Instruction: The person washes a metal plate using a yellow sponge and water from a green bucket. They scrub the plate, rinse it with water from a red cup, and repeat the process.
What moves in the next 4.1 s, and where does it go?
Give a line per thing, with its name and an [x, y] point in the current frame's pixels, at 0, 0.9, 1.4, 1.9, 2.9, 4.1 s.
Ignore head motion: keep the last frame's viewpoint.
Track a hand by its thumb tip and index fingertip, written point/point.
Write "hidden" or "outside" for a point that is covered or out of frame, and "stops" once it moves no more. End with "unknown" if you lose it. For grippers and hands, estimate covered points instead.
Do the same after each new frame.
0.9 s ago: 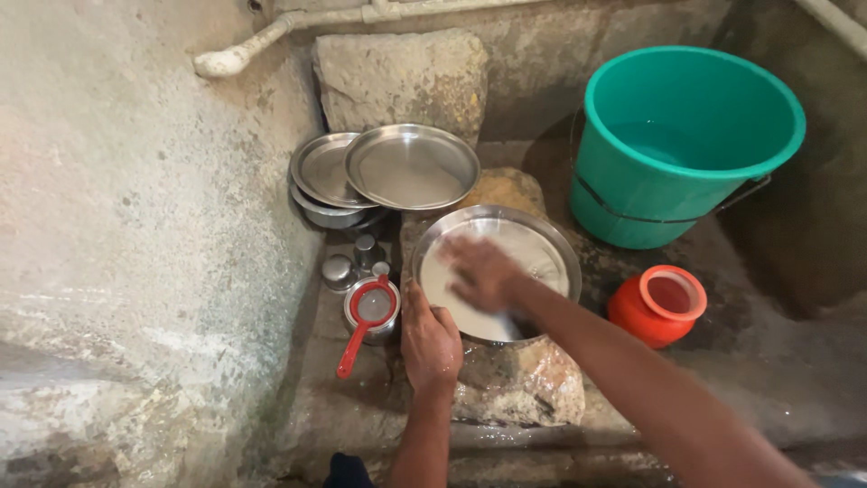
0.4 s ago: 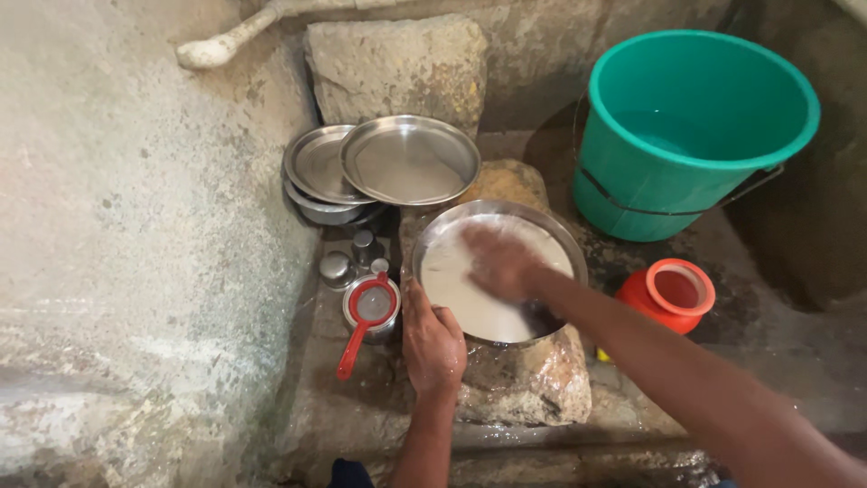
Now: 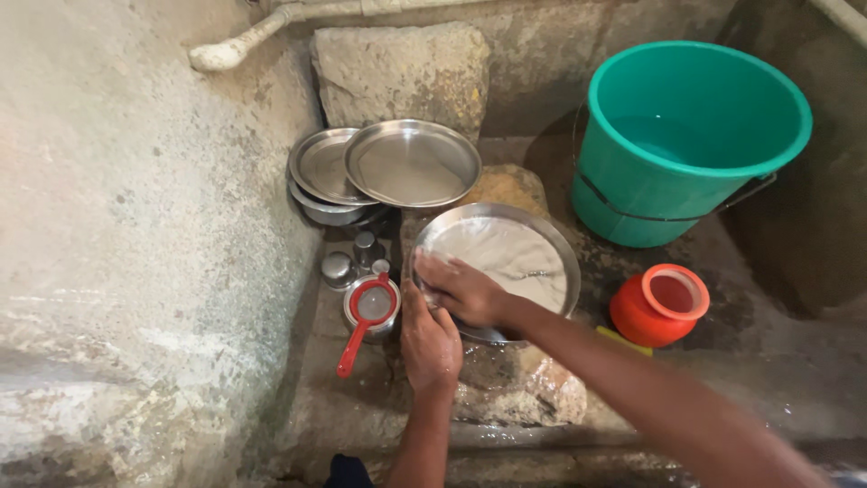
right hand: [437, 304]/[420, 271] [447, 249]/[464, 214] [457, 287]/[447, 249] [495, 275]/[511, 232] [477, 262]/[498, 222] [484, 278]/[495, 231]

